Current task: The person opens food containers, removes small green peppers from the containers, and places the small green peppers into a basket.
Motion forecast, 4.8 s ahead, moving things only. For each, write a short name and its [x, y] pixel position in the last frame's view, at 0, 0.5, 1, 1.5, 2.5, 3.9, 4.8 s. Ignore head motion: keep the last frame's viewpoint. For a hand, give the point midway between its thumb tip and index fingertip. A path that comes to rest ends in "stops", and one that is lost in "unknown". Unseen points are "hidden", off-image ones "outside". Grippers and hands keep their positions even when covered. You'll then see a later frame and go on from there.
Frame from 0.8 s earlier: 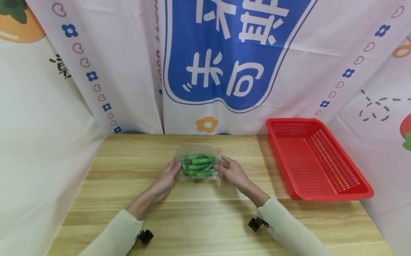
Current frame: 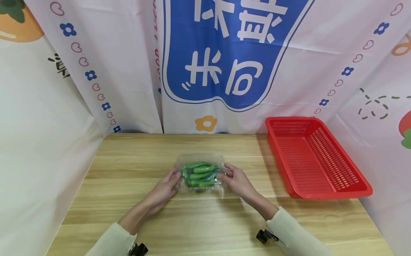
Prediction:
left hand: [174, 171] [173, 175] [170, 177] [170, 185] [173, 192] stops
right hand: [215, 168] [216, 171] [217, 168] [202, 172] [177, 191] [171, 190] [171, 190]

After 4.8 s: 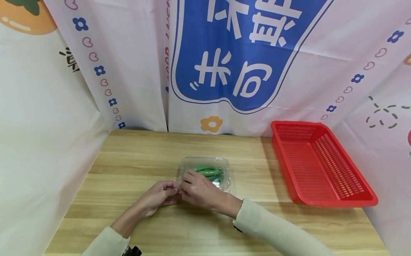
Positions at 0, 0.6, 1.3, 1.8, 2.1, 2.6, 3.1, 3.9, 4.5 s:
left hand: [174, 191] [168, 182] [207, 180] [223, 189] [224, 192] [222, 190] [221, 190] [222, 186] [224, 181]
right hand: [175, 189] [191, 180] [229, 177] [227, 190] [223, 195] stops

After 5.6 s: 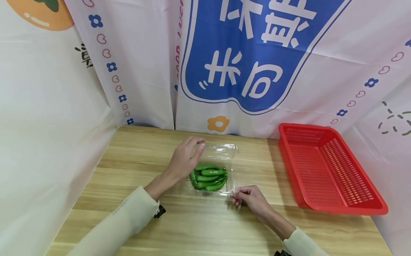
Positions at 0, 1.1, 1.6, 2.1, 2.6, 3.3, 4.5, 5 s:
left hand: [199, 143] [186, 135] [186, 144] [183, 150] [182, 159] [180, 167] stops
right hand: [225, 195] [224, 195] [224, 196] [224, 196] [228, 193] [230, 173] [209, 171] [206, 172]

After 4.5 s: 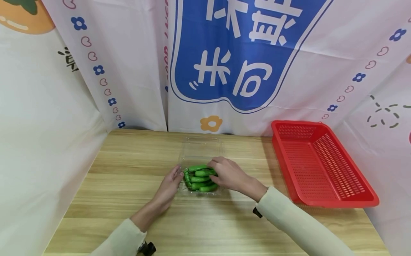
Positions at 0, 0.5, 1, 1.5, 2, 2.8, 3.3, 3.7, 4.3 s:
small green pepper: [206, 173] [206, 173] [206, 174] [206, 174] [206, 171] [216, 155] [234, 138] [252, 126] [278, 115]
right hand: [203, 172] [200, 173] [198, 174] [197, 174] [199, 173] [211, 159] [226, 142] [245, 131] [269, 120]

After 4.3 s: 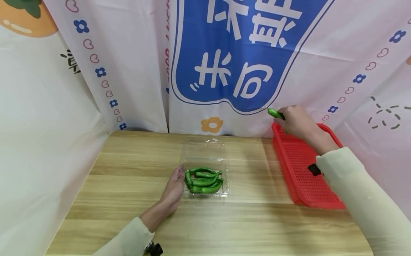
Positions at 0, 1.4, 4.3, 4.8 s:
small green pepper: [279, 116] [297, 139] [291, 158] hidden
right hand: [270, 121] [288, 142] [282, 157] [282, 155]

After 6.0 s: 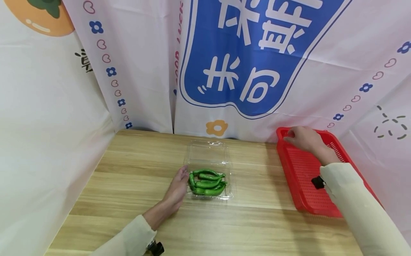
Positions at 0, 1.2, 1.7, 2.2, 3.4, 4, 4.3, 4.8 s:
right hand: [280, 138] [238, 148] [225, 160] [213, 172] [201, 185] [202, 183] [202, 184] [206, 182]

